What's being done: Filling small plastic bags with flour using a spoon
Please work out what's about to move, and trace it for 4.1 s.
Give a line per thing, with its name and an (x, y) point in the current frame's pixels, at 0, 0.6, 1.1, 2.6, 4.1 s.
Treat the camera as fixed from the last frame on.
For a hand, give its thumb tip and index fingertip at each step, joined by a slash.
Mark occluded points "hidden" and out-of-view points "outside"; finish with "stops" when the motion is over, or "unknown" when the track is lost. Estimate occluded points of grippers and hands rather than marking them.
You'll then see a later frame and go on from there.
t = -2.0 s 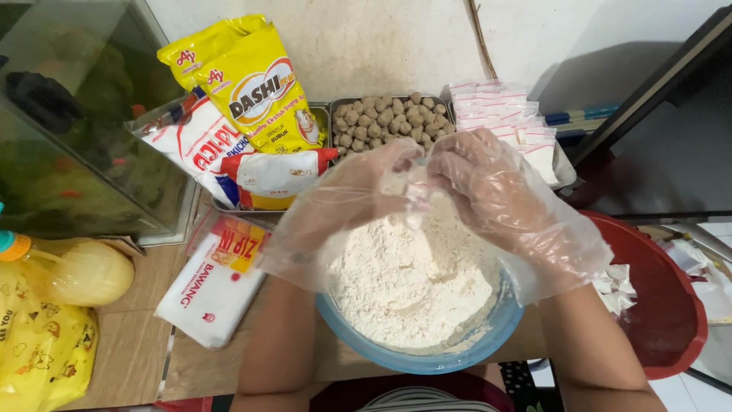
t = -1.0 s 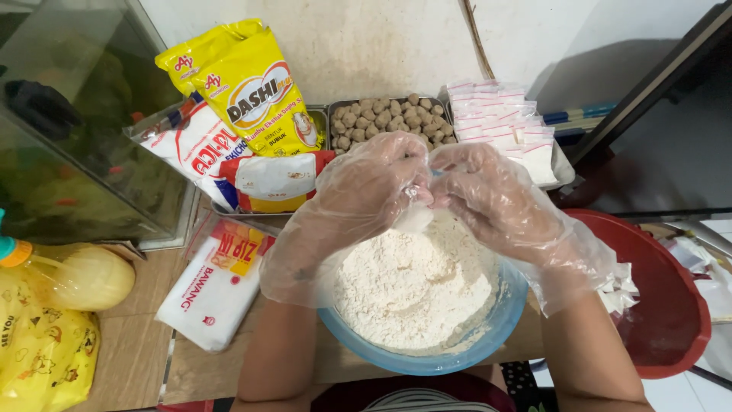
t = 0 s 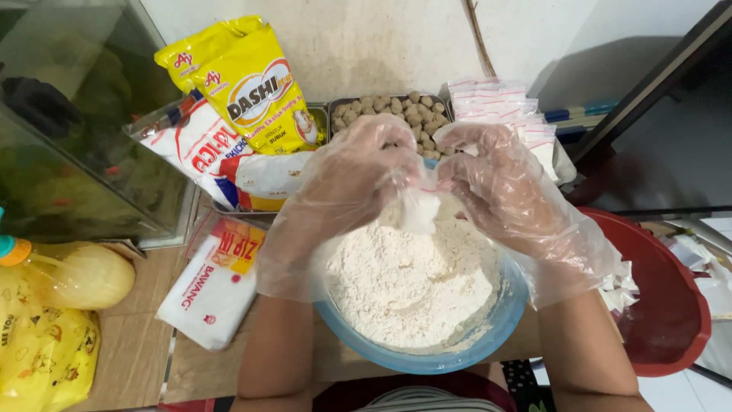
small zip bag filled with flour: (420, 208) (420, 218) (432, 224) (441, 190) (419, 213)
left hand: (403, 177)/(412, 177) (397, 190)/(421, 186) (435, 208)/(429, 194) (425, 182)/(434, 157) (428, 192)/(428, 186)
right hand: (450, 170)/(445, 176) (445, 195)/(441, 198) (437, 194)/(432, 194) (462, 170)/(458, 179) (452, 194)/(436, 193)

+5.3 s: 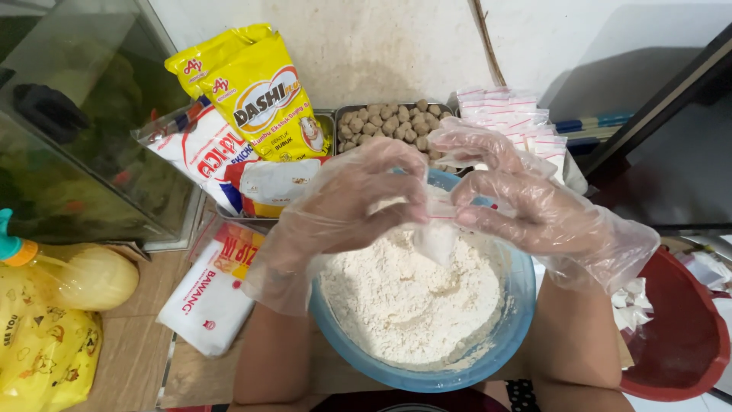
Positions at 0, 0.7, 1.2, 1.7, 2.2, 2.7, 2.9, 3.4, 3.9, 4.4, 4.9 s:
small zip bag filled with flour: (437, 231) (448, 234) (431, 225) (436, 237) (432, 225) (426, 221) (407, 204) (425, 212) (427, 194) (437, 189) (434, 194)
left hand: (432, 217)/(418, 208) (438, 229)/(433, 212) (426, 211)/(424, 201) (434, 217)/(432, 209) (422, 212)/(421, 206) (416, 201)/(410, 206) (406, 191)/(401, 198) (393, 189)/(411, 186) (405, 168)/(410, 160) (431, 167)/(435, 170) (432, 168)/(434, 170)
right hand: (459, 215)/(457, 226) (459, 214)/(455, 221) (449, 214)/(448, 217) (446, 215)/(448, 221) (453, 212)/(451, 212) (475, 191)/(468, 187) (488, 182)/(487, 178) (448, 199)/(446, 187) (454, 181)/(460, 152) (458, 175)/(481, 155) (455, 172)/(489, 159)

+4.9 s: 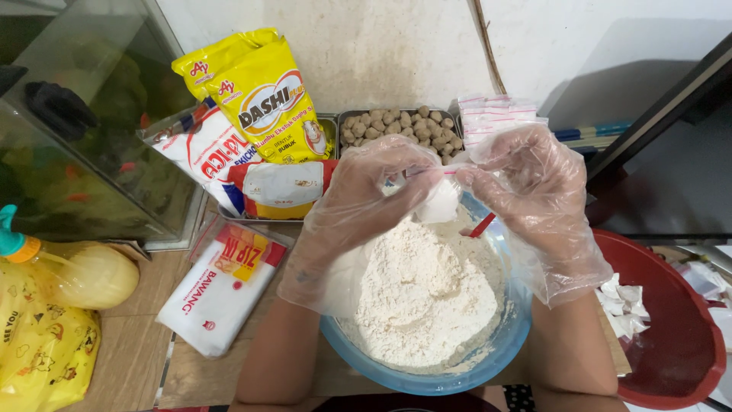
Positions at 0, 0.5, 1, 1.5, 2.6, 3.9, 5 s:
small zip bag filled with flour: (438, 196) (436, 197) (440, 191) (439, 194) (404, 177) (423, 187) hidden
left hand: (436, 170)/(438, 173) (441, 173)/(438, 175) (426, 162)/(429, 163) (417, 169)/(430, 173) (383, 146)/(386, 152) (407, 150)/(412, 164) (383, 146)/(379, 156)
right hand: (458, 175)/(492, 162) (454, 176)/(488, 161) (463, 172)/(499, 154) (450, 176)/(481, 161) (459, 167)/(461, 126) (442, 181)/(454, 187) (606, 228)/(600, 226)

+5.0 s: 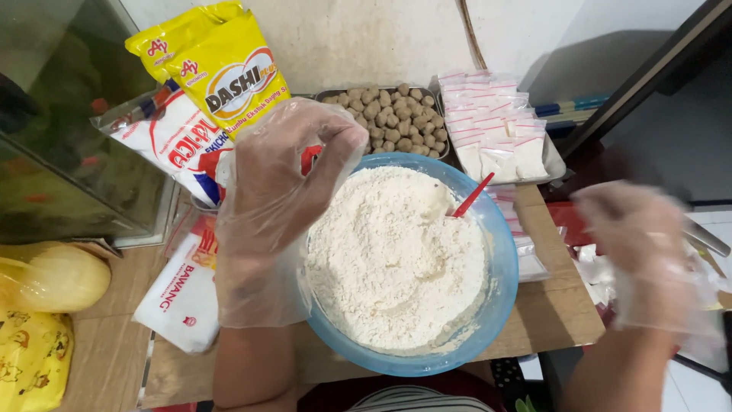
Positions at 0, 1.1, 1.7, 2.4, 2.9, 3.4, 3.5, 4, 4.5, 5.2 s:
small clear zip bag: hidden (538, 192) (464, 184) (415, 116) (439, 128) (429, 161) (422, 167) (419, 169) (413, 169) (412, 165)
left hand: (358, 128)/(354, 140) (362, 140)/(378, 121) (433, 174)/(444, 159) (401, 143)/(442, 109) (429, 162)/(441, 116) (423, 159)/(396, 194) (412, 158)/(375, 191) (403, 160)/(394, 171) (412, 153)/(410, 164) (389, 168)/(392, 150)
right hand: (586, 204)/(580, 202) (557, 191)/(549, 181) (475, 165)/(512, 208) (409, 164)/(425, 112) (437, 140)/(444, 132) (417, 157)/(428, 155) (414, 164)/(421, 151) (413, 161)/(412, 159) (413, 158)/(415, 155) (422, 160)/(417, 165)

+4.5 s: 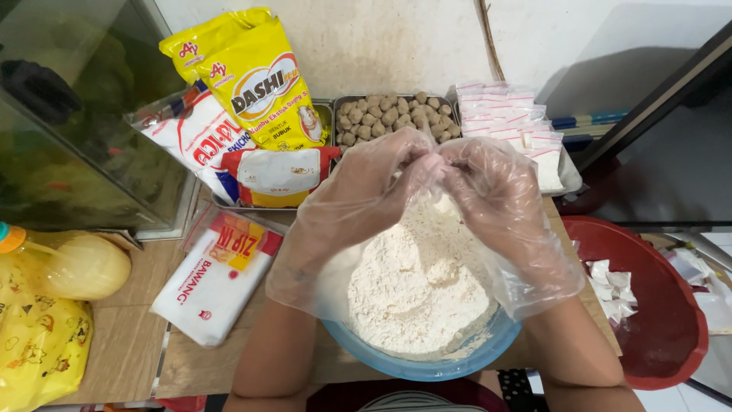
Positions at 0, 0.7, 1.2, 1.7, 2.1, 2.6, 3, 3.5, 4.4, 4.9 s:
small clear zip bag: (433, 174) (431, 170) (420, 165) (442, 152) (435, 145) hidden hidden hidden (431, 186) (407, 162)
left hand: (434, 159)/(431, 169) (408, 172)/(411, 156) (412, 167)/(405, 183) (365, 201)/(370, 193) (432, 160)/(426, 161) (403, 152)/(418, 163) (396, 153)/(413, 168) (406, 150)/(415, 167) (418, 164)/(423, 182) (447, 161)/(413, 159)
right hand: (434, 164)/(435, 161) (441, 166)/(436, 170) (433, 166)/(438, 179) (437, 199)/(422, 147) (443, 204)/(431, 135) (424, 223)/(403, 160) (447, 195)/(417, 185) (430, 213)/(406, 196) (438, 205)/(415, 201) (481, 172)/(492, 162)

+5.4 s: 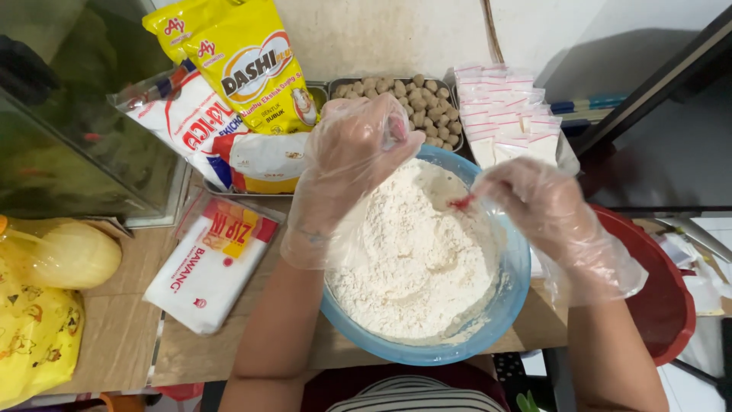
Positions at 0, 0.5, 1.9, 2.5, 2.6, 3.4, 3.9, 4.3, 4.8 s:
small clear zip bag: (395, 132) (393, 139) (397, 147) (398, 146) (399, 142) (379, 120) (384, 125) (387, 137) (400, 153)
red plastic spoon: (467, 201) (425, 165) (486, 129) (447, 131) (433, 140) (466, 161) (437, 175) (474, 176) (484, 134)
left hand: (416, 132)/(396, 138) (413, 146)/(390, 149) (398, 155)/(390, 157) (416, 159)/(397, 148) (421, 161)/(406, 148) (424, 128)/(403, 130) (428, 137)/(397, 137) (415, 149)/(393, 147) (428, 169)/(402, 171)
right hand: (482, 188)/(478, 193) (443, 146)/(436, 153) (535, 93)/(527, 111) (481, 110)/(471, 129) (479, 127)/(470, 141) (497, 128)/(490, 141) (453, 149)/(447, 163) (498, 142)/(496, 161) (522, 102)/(519, 125)

